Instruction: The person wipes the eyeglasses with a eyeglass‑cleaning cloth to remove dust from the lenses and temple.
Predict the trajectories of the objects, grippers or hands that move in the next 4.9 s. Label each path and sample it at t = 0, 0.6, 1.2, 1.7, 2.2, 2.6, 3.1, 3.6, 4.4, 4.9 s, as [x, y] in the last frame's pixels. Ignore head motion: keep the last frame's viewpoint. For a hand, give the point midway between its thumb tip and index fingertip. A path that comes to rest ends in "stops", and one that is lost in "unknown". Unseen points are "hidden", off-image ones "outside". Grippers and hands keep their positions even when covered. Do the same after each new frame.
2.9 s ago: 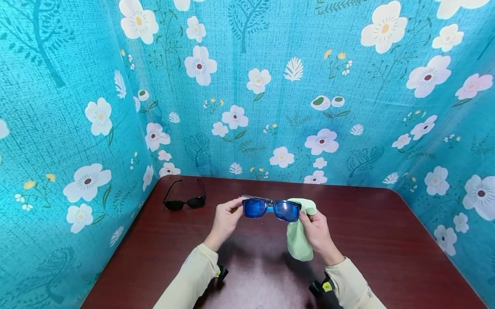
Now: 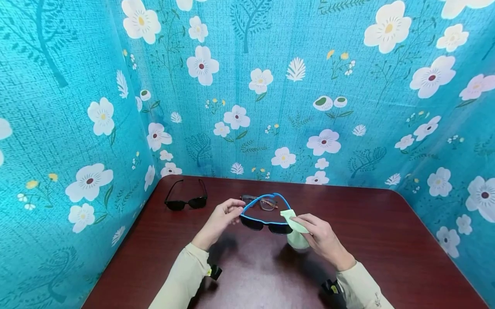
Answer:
blue-framed sunglasses: [265, 223] [264, 228] [267, 229] [269, 232] [269, 230] [269, 229] [269, 228] [271, 230] stops
light green cleaning cloth: [295, 231] [292, 238] [293, 238] [296, 239] [295, 242] [293, 243] [291, 243] [292, 243] [295, 237] [301, 227]
left hand: [248, 207] [249, 215] [250, 217] [252, 221] [252, 220] [252, 219] [252, 214] [256, 218] stops
right hand: [299, 225] [300, 226] [302, 222] [300, 222] [297, 224] [300, 224] [298, 223] [300, 224] [302, 216] [305, 210]

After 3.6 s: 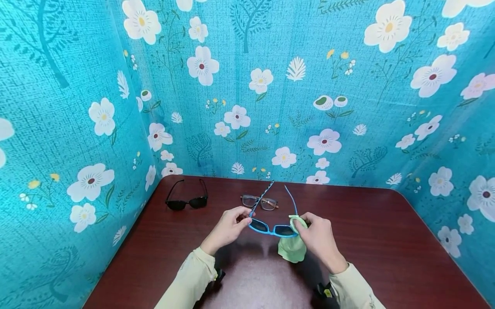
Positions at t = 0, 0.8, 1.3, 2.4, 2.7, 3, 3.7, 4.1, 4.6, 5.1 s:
blue-framed sunglasses: [271, 230] [273, 228] [274, 228] [273, 240] [273, 242] [272, 248] [274, 239] [274, 237] [274, 228] [272, 217]
light green cleaning cloth: [292, 243] [295, 236] [301, 227] [306, 228] [307, 228] [307, 226] [303, 214] [308, 214] [300, 212] [303, 223]
left hand: [257, 218] [259, 219] [259, 218] [260, 222] [261, 226] [262, 229] [260, 223] [258, 222] [257, 216] [253, 209]
right hand: [301, 223] [303, 215] [306, 210] [308, 206] [310, 203] [311, 200] [315, 200] [320, 202] [308, 211] [312, 208]

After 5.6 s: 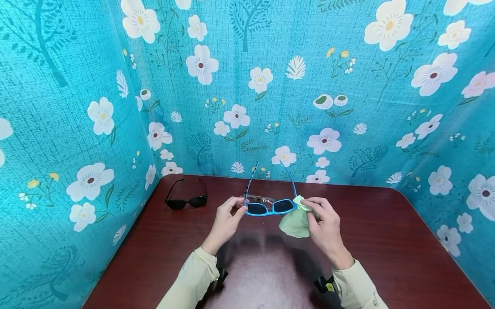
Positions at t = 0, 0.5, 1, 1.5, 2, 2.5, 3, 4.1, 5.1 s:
blue-framed sunglasses: [271, 209] [272, 209] [276, 212] [279, 214] [278, 214] [279, 214] [280, 211] [276, 206] [282, 208]
light green cleaning cloth: [296, 220] [296, 220] [286, 211] [289, 208] [290, 207] [292, 206] [291, 204] [286, 213] [275, 212]
left hand: [251, 204] [255, 207] [260, 212] [263, 215] [264, 216] [265, 216] [265, 214] [260, 210] [265, 213]
right hand: [310, 206] [301, 208] [293, 213] [290, 217] [293, 214] [294, 213] [289, 212] [291, 214] [282, 217]

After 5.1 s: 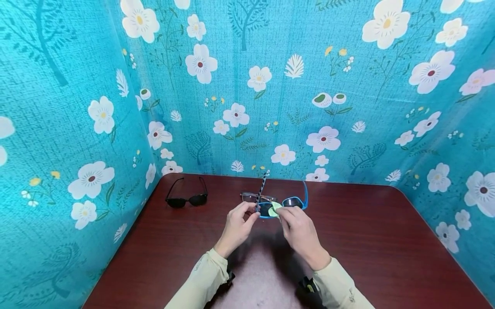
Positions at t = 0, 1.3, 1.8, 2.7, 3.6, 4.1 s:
blue-framed sunglasses: [282, 206] [283, 203] [289, 205] [284, 209] [269, 214] [265, 219]
light green cleaning cloth: [275, 209] [273, 206] [271, 209] [272, 214] [295, 220] [292, 211]
right hand: [281, 214] [278, 217] [276, 219] [278, 224] [304, 203] [299, 200]

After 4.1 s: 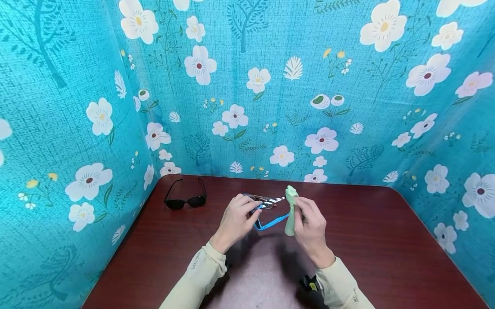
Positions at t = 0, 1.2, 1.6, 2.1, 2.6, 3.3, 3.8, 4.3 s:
blue-framed sunglasses: [265, 220] [264, 231] [264, 230] [264, 234] [263, 236] [259, 238] [256, 237] [249, 235]
light green cleaning cloth: [291, 212] [276, 219] [280, 217] [284, 219] [287, 221] [290, 224] [290, 225] [294, 221]
left hand: [266, 207] [273, 210] [272, 212] [271, 212] [270, 214] [265, 215] [261, 217] [251, 217]
right hand: [298, 201] [278, 207] [286, 207] [290, 206] [293, 205] [295, 204] [297, 205] [308, 202]

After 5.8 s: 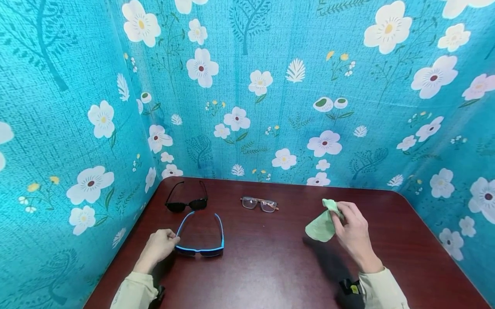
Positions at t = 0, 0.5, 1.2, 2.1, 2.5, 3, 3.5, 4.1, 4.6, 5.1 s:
blue-framed sunglasses: [199, 250] [187, 247] [179, 244] [173, 242] stops
light green cleaning cloth: [323, 222] [325, 225] [324, 227] [320, 227] [317, 229] stops
clear-lens eyeglasses: [259, 204] [259, 204] [259, 204] [259, 204] [259, 204] [259, 204] [260, 205] [264, 207] [269, 207] [272, 206]
left hand: [181, 241] [168, 243] [158, 241] [221, 203] [241, 199] [244, 199] [247, 201] [250, 207] [255, 207] [257, 202]
right hand: [337, 209] [338, 212] [337, 213] [333, 213] [329, 214] [327, 217] stops

